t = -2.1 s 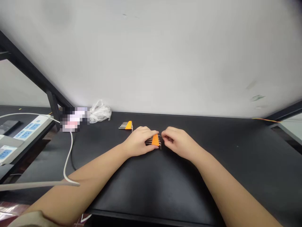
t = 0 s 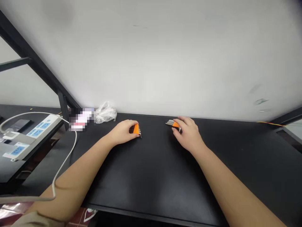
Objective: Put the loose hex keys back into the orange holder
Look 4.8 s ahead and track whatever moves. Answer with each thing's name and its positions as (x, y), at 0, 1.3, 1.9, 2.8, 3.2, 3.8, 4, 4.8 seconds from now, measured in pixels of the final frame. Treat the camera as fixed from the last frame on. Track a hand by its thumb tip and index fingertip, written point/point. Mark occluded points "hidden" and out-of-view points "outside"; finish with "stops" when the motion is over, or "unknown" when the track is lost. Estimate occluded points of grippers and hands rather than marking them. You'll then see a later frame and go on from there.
orange hex key holder: (136, 130) (157, 144) (154, 143) (149, 141) stops
bunch of silver hex keys: (138, 132) (155, 144) (160, 142) (165, 146) (166, 146) (166, 144) stops
left hand: (140, 136)/(140, 126) (162, 152)/(158, 142) (158, 152)/(153, 144) (153, 148)/(146, 142) stops
right hand: (174, 130)/(172, 122) (157, 133)/(158, 141) (160, 130)/(162, 141) (162, 132)/(172, 141) (163, 135)/(170, 138) (174, 138)/(168, 134) (174, 142)/(166, 137) (174, 146)/(165, 134)

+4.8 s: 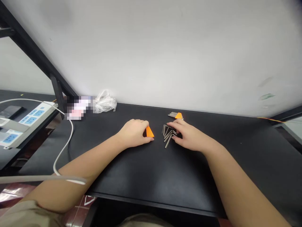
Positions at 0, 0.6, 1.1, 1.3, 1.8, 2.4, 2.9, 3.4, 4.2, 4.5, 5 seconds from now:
bunch of silver hex keys: (168, 135) (165, 131) (164, 130) (163, 131) (162, 128) stops
right hand: (175, 138)/(167, 126) (170, 135)/(168, 129) (170, 134)/(176, 135) (168, 136)/(172, 136) (168, 131)/(168, 129) (169, 132)/(171, 132) (180, 131)/(177, 131) (179, 129)/(177, 129) (177, 126)/(176, 129) (178, 126)/(175, 126) (175, 128)/(169, 128)

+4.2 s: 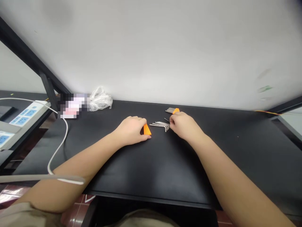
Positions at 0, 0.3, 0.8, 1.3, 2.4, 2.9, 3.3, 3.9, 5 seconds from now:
orange hex key holder: (147, 130) (147, 130) (147, 130) (147, 130) (144, 126) (143, 123) (144, 123) (147, 128) (144, 127)
left hand: (150, 137)/(143, 130) (150, 137)/(143, 130) (151, 137)/(143, 130) (151, 138)/(143, 131) (148, 133)/(144, 126) (146, 130)/(143, 124) (147, 130)/(145, 123) (149, 134)/(148, 126) (147, 134)/(143, 127)
right hand: (174, 122)/(173, 125) (175, 122)/(172, 122) (172, 124)/(166, 125) (179, 126)/(177, 129) (164, 126)/(165, 124) (167, 130)/(167, 132) (167, 128)/(163, 130) (157, 130)/(155, 125) (162, 131)/(158, 133)

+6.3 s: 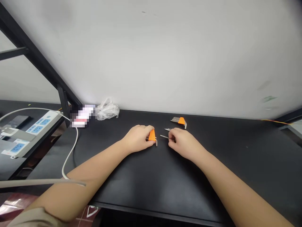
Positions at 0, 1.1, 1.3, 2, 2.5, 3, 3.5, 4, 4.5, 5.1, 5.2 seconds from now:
orange hex key holder: (152, 135) (153, 135) (153, 136) (153, 136) (154, 137) (155, 139) (155, 139) (156, 138) (156, 140) stops
bunch of silver hex keys: (168, 129) (168, 129) (168, 129) (168, 129) (168, 129) (171, 130) (157, 140) (157, 140) (157, 141) stops
left hand: (154, 141)/(154, 133) (155, 141)/(155, 132) (155, 142)/(156, 132) (154, 141)/(155, 132) (156, 143)/(156, 133) (157, 145)/(156, 134) (157, 146)/(157, 134) (159, 146)/(158, 133) (159, 147)/(158, 134) (159, 148)/(160, 136) (159, 147)/(160, 137)
right hand: (172, 140)/(173, 142) (173, 134)/(170, 134) (176, 133)/(174, 133) (172, 140)/(171, 141) (168, 139)/(162, 138) (175, 132)/(173, 133) (174, 141)/(174, 143) (170, 138)/(166, 139) (171, 139)/(164, 138) (168, 142)/(162, 143) (167, 143)/(162, 143)

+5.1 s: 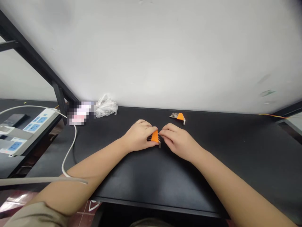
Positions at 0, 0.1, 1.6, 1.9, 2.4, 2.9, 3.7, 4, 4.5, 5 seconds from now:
orange hex key holder: (155, 137) (155, 137) (155, 132) (154, 128) (155, 130) (155, 130) (156, 133) (156, 135) stops
bunch of silver hex keys: (156, 138) (156, 138) (154, 134) (154, 130) (154, 132) (155, 132) (154, 134) (154, 136) stops
left hand: (157, 143)/(159, 131) (157, 143)/(159, 132) (156, 137)/(159, 125) (156, 135)/(158, 121) (156, 137)/(159, 123) (157, 137)/(159, 124) (159, 142)/(161, 127) (160, 144)/(161, 130) stops
right hand: (166, 137)/(160, 138) (166, 138)/(160, 139) (179, 127)/(178, 129) (181, 135)/(181, 136) (177, 137)/(175, 140) (177, 138)/(179, 139) (170, 133)/(167, 135) (169, 133)/(162, 134) (169, 132)/(167, 136) (168, 136)/(166, 133)

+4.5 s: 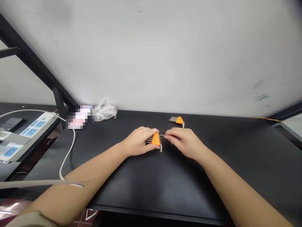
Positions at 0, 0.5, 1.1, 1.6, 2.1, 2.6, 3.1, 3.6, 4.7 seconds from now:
orange hex key holder: (179, 120) (179, 120) (179, 120) (179, 120) (179, 120) (180, 120) (160, 139) (160, 139) (158, 140)
orange hex key holder: (156, 139) (156, 141) (156, 140) (156, 139) (157, 142) (147, 127) (145, 122) stops
bunch of silver hex keys: (154, 141) (155, 142) (154, 140) (154, 141) (155, 142) (149, 129) (141, 124) stops
bunch of silver hex keys: (174, 119) (174, 119) (174, 119) (174, 119) (174, 119) (175, 119) (156, 140) (159, 139) (176, 137)
left hand: (161, 149)/(161, 134) (160, 149)/(161, 135) (158, 148)/(161, 133) (158, 148)/(161, 134) (160, 152)/(163, 138) (148, 132)/(150, 120) (158, 148)/(162, 133) (162, 146)/(164, 136) (160, 148)/(158, 140)
right hand: (168, 137)/(167, 140) (168, 140)/(166, 137) (172, 141)/(171, 142) (170, 140)/(168, 142) (165, 139)/(162, 138) (181, 126)/(183, 113) (162, 146)/(157, 130) (163, 130)/(159, 129) (176, 123)/(174, 124)

